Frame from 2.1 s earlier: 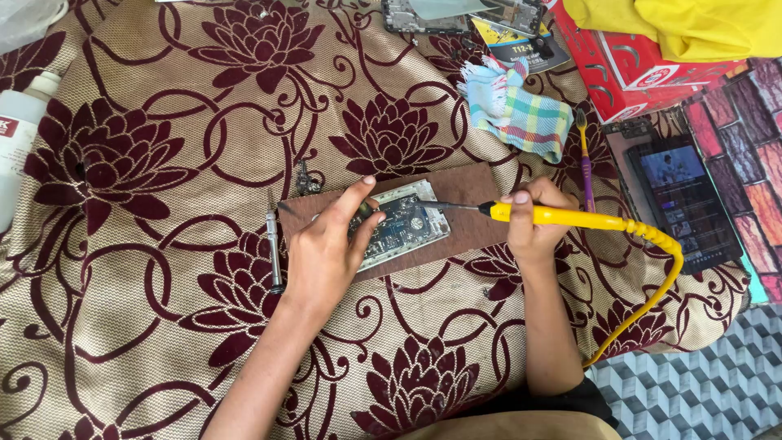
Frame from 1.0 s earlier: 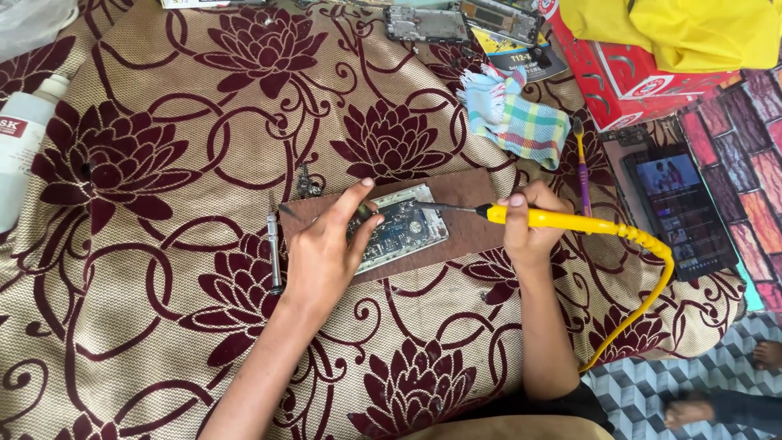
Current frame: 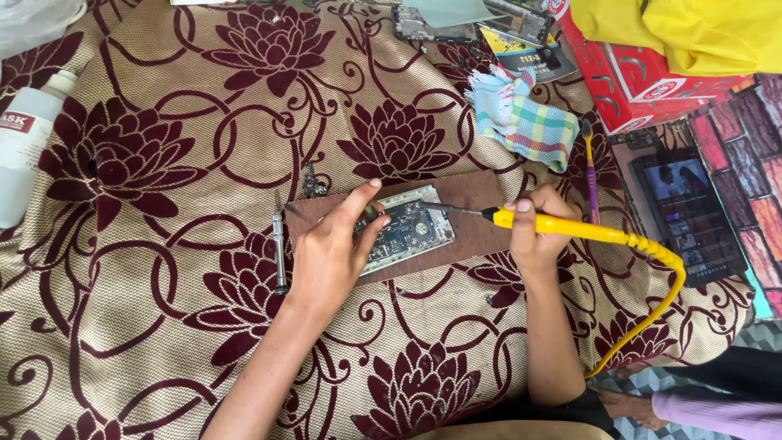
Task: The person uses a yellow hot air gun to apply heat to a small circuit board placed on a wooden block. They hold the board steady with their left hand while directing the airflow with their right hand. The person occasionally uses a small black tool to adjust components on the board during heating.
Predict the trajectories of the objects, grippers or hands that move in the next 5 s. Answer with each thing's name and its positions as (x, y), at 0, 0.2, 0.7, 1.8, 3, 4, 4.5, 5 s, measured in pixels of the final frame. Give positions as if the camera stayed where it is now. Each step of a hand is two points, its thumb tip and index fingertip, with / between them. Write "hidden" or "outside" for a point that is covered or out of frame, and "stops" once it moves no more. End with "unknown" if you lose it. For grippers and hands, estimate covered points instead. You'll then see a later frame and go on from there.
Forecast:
yellow soldering iron: (553, 225) (551, 226) (563, 226) (553, 226) (558, 228) (559, 241) stops
right hand: (524, 197)/(523, 213) (522, 199)/(519, 213) (543, 198)/(535, 211) (522, 199)/(518, 216) (530, 208)/(520, 223) (532, 223)/(524, 234) (522, 230)/(516, 237) (525, 230)/(517, 237)

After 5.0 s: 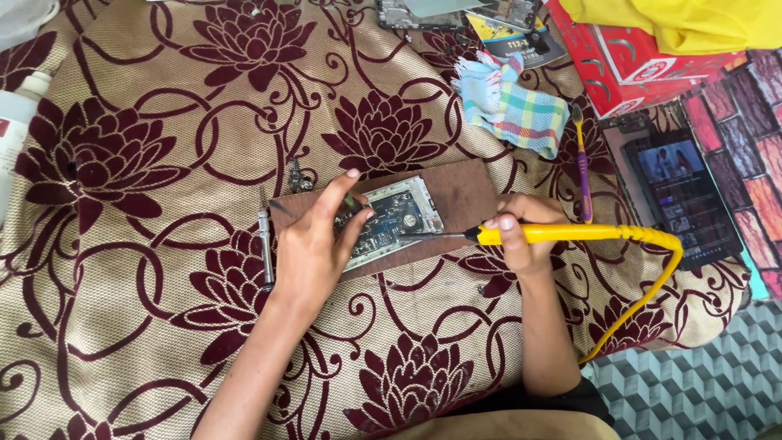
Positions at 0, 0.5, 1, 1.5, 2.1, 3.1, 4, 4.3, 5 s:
yellow soldering iron: (540, 232) (561, 224) (552, 229) (544, 249) (551, 238) (542, 246) stops
left hand: (365, 207)/(346, 166) (367, 208)/(354, 171) (367, 209)/(354, 170) (367, 209)/(352, 169) (369, 209)/(353, 168) (370, 208)/(357, 168) (375, 209)/(361, 169) (372, 207)/(362, 169) (371, 205)/(355, 165)
right hand: (509, 218)/(503, 225) (537, 207)/(524, 218) (525, 212)/(516, 220) (514, 228)/(510, 236) (524, 222)/(521, 230) (512, 230)/(509, 235) (516, 227)/(512, 235) (512, 221)/(510, 232) (506, 223)/(506, 234)

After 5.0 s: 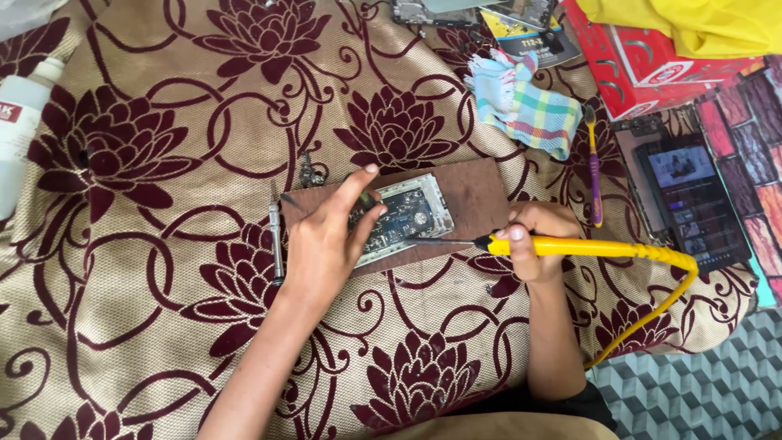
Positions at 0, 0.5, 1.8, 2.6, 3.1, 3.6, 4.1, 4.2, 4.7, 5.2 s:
right hand: (517, 225)/(514, 236) (523, 225)/(517, 234) (514, 225)/(511, 234) (511, 231)/(515, 239) (508, 232)/(513, 239) (506, 231)/(512, 239) (503, 235)/(519, 246) (501, 235)/(520, 247) (515, 211)/(529, 232) (508, 214)/(518, 232)

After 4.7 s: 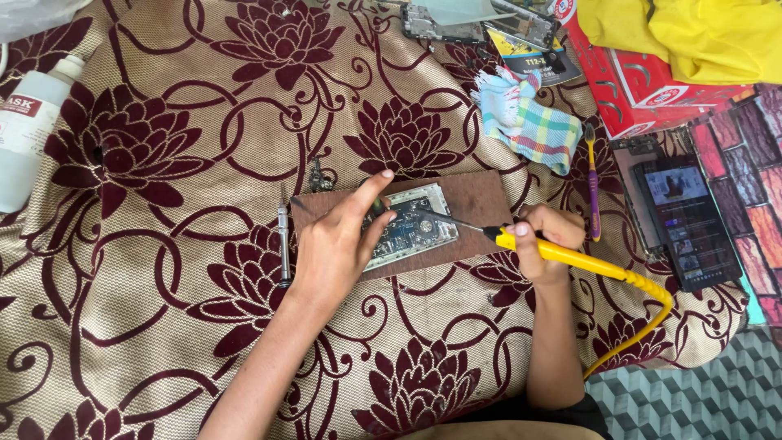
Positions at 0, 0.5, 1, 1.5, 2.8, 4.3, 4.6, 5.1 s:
right hand: (521, 221)/(533, 242) (514, 224)/(523, 242) (507, 233)/(529, 251) (514, 233)/(527, 248) (513, 219)/(526, 237) (512, 225)/(525, 241) (506, 226)/(525, 243) (505, 228)/(525, 244)

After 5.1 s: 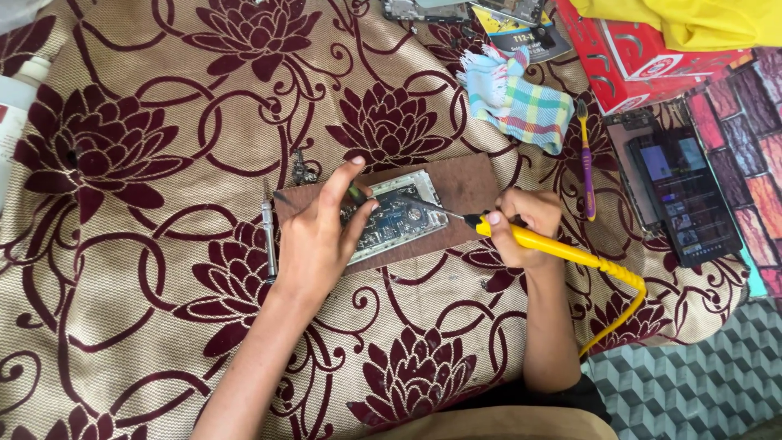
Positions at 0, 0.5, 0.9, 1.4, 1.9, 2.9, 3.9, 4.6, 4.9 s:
small black and green tool: (357, 193) (355, 194) (356, 193) (355, 193) (356, 193) (378, 217) (358, 225) (319, 187) (324, 190)
left hand: (371, 201)/(349, 156) (369, 202)/(348, 154) (368, 199)/(347, 152) (370, 200)/(349, 153) (370, 200)/(350, 155) (388, 212)/(421, 202) (377, 239)/(380, 219) (336, 193)/(323, 151) (339, 197)/(330, 155)
right hand: (493, 212)/(514, 228) (505, 198)/(521, 219) (499, 201)/(516, 219) (495, 203)/(516, 221) (494, 204)/(515, 223) (490, 209)/(508, 225) (497, 208)/(512, 223) (495, 214)/(508, 227) (494, 214)/(511, 228)

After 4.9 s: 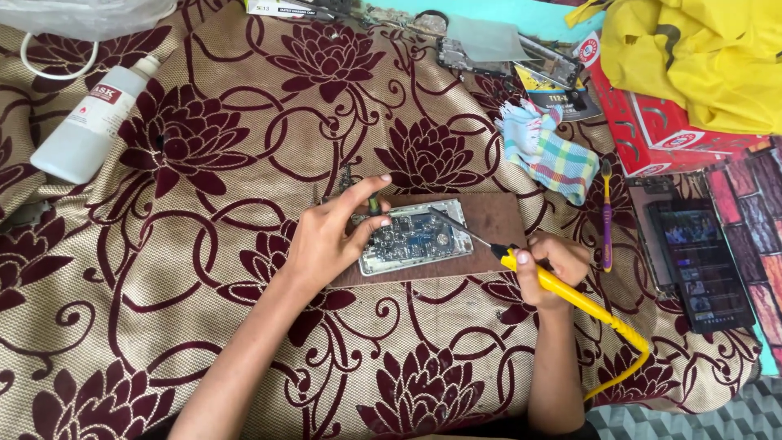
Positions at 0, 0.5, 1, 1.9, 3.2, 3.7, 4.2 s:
yellow soldering iron: (546, 281) (544, 281) (535, 285) (529, 287) (536, 293) (529, 306) (529, 305)
small black and green tool: (374, 205) (379, 208) (380, 208) (390, 212) (392, 215) (391, 214) hidden
left hand: (385, 214)/(385, 176) (391, 218)/(395, 182) (393, 217)/(397, 179) (404, 226)/(397, 177) (404, 223)/(408, 186) (406, 223)/(408, 184) (403, 222)/(423, 204)
right hand: (523, 249)/(538, 264) (521, 249)/(535, 265) (510, 259)/(526, 270) (501, 261)/(521, 274) (504, 272)/(524, 283) (494, 287)/(515, 299) (492, 286)/(514, 299)

